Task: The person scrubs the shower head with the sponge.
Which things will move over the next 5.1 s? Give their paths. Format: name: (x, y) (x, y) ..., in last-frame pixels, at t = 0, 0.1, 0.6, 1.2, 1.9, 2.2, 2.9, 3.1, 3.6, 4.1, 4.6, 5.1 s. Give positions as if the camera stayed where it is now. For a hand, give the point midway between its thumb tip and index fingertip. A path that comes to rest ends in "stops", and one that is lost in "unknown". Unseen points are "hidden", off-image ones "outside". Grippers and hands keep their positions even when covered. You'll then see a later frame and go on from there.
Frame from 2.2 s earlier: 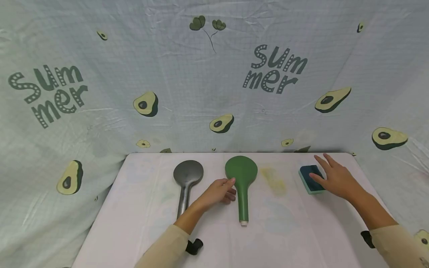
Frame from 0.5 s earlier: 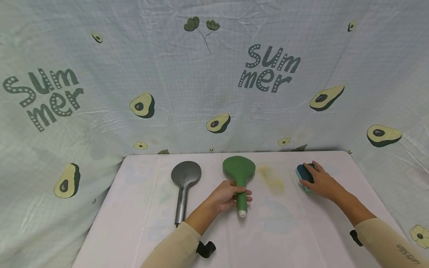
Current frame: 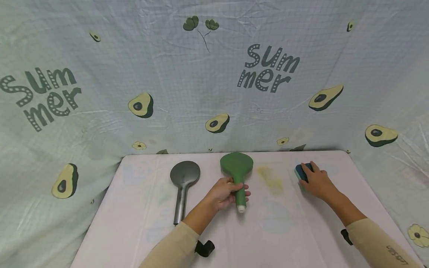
green shower head: (238, 172) (237, 171) (234, 163) (227, 156) (224, 152) (226, 149) (230, 143) (229, 147) (232, 152) (232, 146) (234, 155) (233, 153)
blue and teal sponge: (306, 173) (306, 173) (305, 173) (303, 169) (286, 151) (274, 141) (228, 158) (227, 145) (237, 113) (223, 160) (237, 114) (226, 151)
left hand: (240, 183) (240, 182) (235, 176) (229, 174) (223, 172) (224, 172) (227, 170) (228, 170) (230, 172) stops
right hand: (299, 173) (299, 173) (299, 173) (299, 169) (281, 151) (269, 144) (224, 167) (223, 155) (230, 124) (220, 168) (231, 123) (221, 161)

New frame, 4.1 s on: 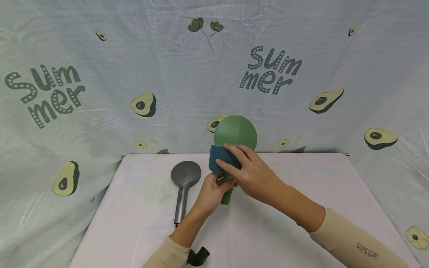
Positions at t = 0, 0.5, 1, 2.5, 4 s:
green shower head: (234, 146) (236, 155) (234, 153) (229, 145) (231, 152)
blue and teal sponge: (225, 160) (241, 114) (228, 151) (228, 159) (252, 116)
right hand: (222, 168) (233, 123) (223, 161) (224, 168) (246, 122)

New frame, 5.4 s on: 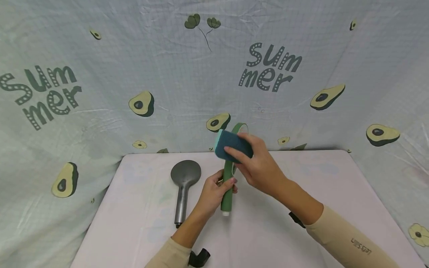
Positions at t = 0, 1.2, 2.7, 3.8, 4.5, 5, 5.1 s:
green shower head: (230, 162) (236, 158) (235, 154) (232, 153) (227, 151) stops
blue and teal sponge: (233, 147) (231, 151) (225, 157) (237, 150) (233, 155) (247, 128) (247, 125)
left hand: (232, 175) (232, 175) (232, 174) (227, 169) (224, 168) stops
right hand: (229, 157) (227, 160) (225, 164) (233, 157) (228, 163) (241, 138) (241, 136)

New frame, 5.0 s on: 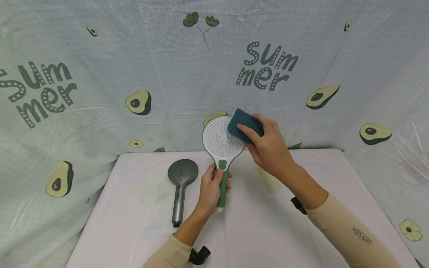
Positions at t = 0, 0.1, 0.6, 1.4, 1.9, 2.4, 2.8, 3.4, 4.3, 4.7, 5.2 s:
green shower head: (223, 151) (224, 151) (222, 148) (224, 152) (225, 152) (214, 149) (206, 144) (209, 150) (218, 144) stops
blue and teal sponge: (245, 127) (245, 124) (228, 158) (237, 134) (228, 152) (235, 142) (236, 141) (243, 143) (234, 148) (231, 180) (231, 163)
left hand: (221, 167) (221, 168) (220, 166) (228, 170) (228, 169) (218, 164) (208, 153) (202, 147) (209, 138) stops
right hand: (238, 136) (239, 134) (223, 165) (231, 144) (225, 163) (230, 153) (232, 151) (238, 152) (231, 156) (229, 187) (229, 170)

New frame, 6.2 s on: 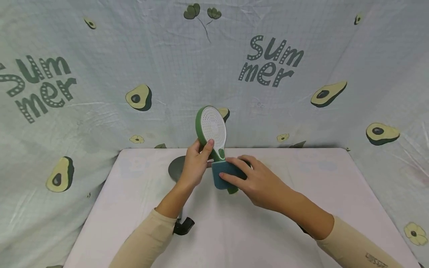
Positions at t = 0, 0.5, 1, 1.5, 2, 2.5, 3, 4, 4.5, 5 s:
blue and teal sponge: (229, 175) (234, 176) (233, 146) (240, 179) (231, 149) (242, 177) (232, 161) (231, 189) (230, 164) (249, 185)
left hand: (211, 138) (206, 137) (208, 139) (200, 136) (198, 136) (202, 137) (209, 139) (215, 141) (208, 138) (204, 137)
right hand: (227, 181) (230, 183) (231, 153) (240, 181) (230, 154) (242, 181) (230, 170) (230, 193) (228, 173) (248, 192)

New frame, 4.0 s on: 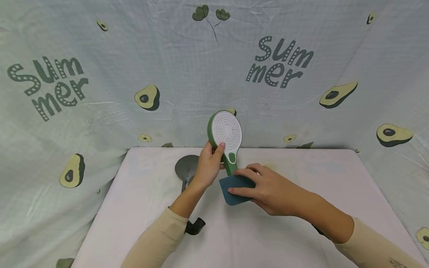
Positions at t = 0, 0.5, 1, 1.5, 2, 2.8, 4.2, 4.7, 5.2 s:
green shower head: (227, 146) (224, 143) (219, 140) (218, 139) (217, 137) (217, 139) (220, 147) stops
blue and teal sponge: (237, 189) (237, 165) (256, 186) (244, 193) (251, 187) (252, 187) (264, 179) (263, 180) (268, 175)
left hand: (222, 142) (215, 138) (211, 137) (208, 135) (208, 134) (208, 136) (216, 138) (223, 143) (217, 145)
right hand: (237, 193) (235, 173) (254, 192) (244, 196) (249, 194) (249, 194) (263, 184) (260, 184) (265, 181)

